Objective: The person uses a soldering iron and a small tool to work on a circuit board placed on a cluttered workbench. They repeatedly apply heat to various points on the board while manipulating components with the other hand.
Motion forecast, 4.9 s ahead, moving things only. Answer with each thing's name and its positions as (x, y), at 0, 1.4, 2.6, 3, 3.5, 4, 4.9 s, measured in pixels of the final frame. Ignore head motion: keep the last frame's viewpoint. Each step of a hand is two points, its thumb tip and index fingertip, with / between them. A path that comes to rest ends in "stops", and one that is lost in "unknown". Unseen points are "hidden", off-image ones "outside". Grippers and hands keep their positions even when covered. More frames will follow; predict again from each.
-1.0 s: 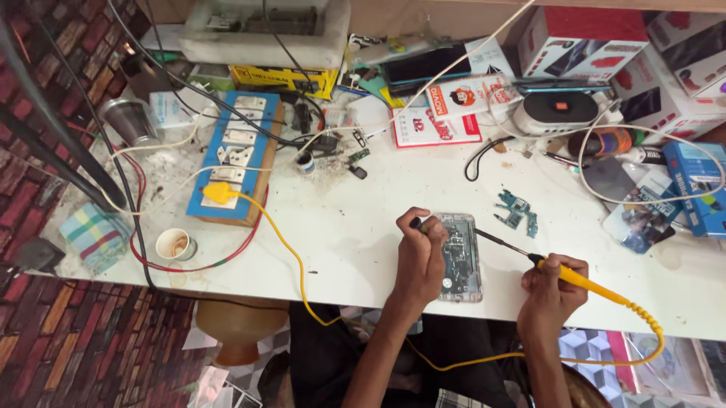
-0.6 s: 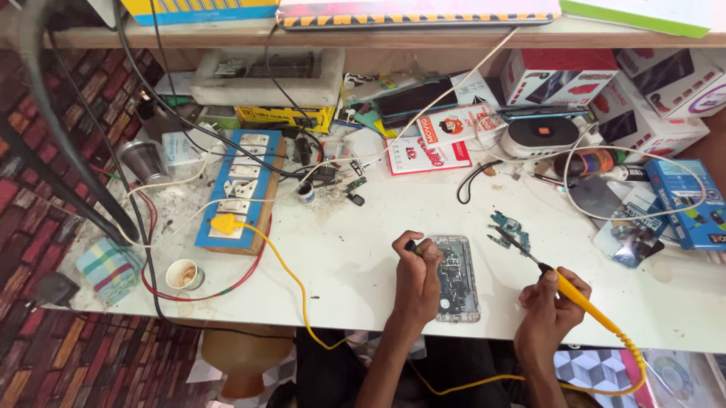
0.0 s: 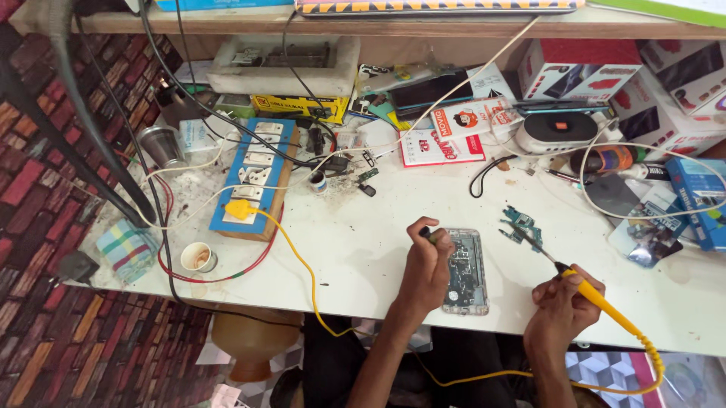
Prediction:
yellow soldering iron: (585, 289) (573, 297) stops
small black and green screwdriver: (430, 236) (420, 241) (425, 245) (424, 246) (405, 258) (408, 252) (416, 247)
left hand: (447, 236)/(435, 223) (436, 238)/(425, 231) (442, 244)/(428, 236) (440, 244)/(429, 235) (409, 245)/(401, 241) (414, 242)/(409, 236) (428, 238)/(420, 227)
right hand: (579, 274)/(572, 269) (555, 275)/(549, 287) (555, 275)/(545, 285) (554, 276)/(546, 287) (549, 276)/(543, 286) (547, 274)/(541, 284) (552, 275)/(547, 288)

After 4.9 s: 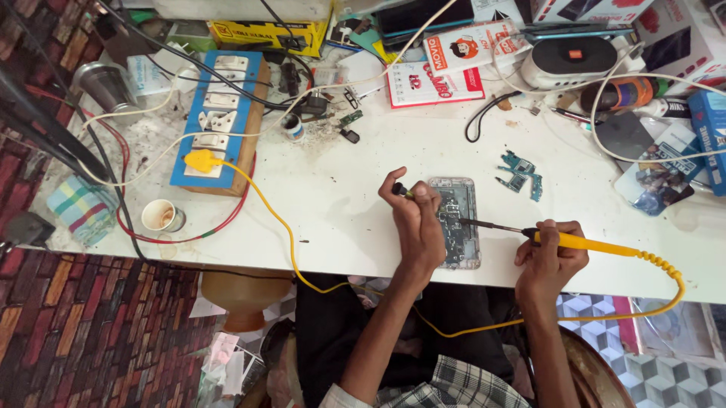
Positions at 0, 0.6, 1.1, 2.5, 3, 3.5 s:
small black and green screwdriver: (406, 194) (407, 191) (405, 192) (412, 187) (433, 178) (425, 184)
left hand: (418, 184)/(410, 172) (416, 183)/(405, 161) (414, 185)/(409, 168) (425, 181)/(417, 159) (444, 180)/(437, 157) (440, 186)/(431, 163)

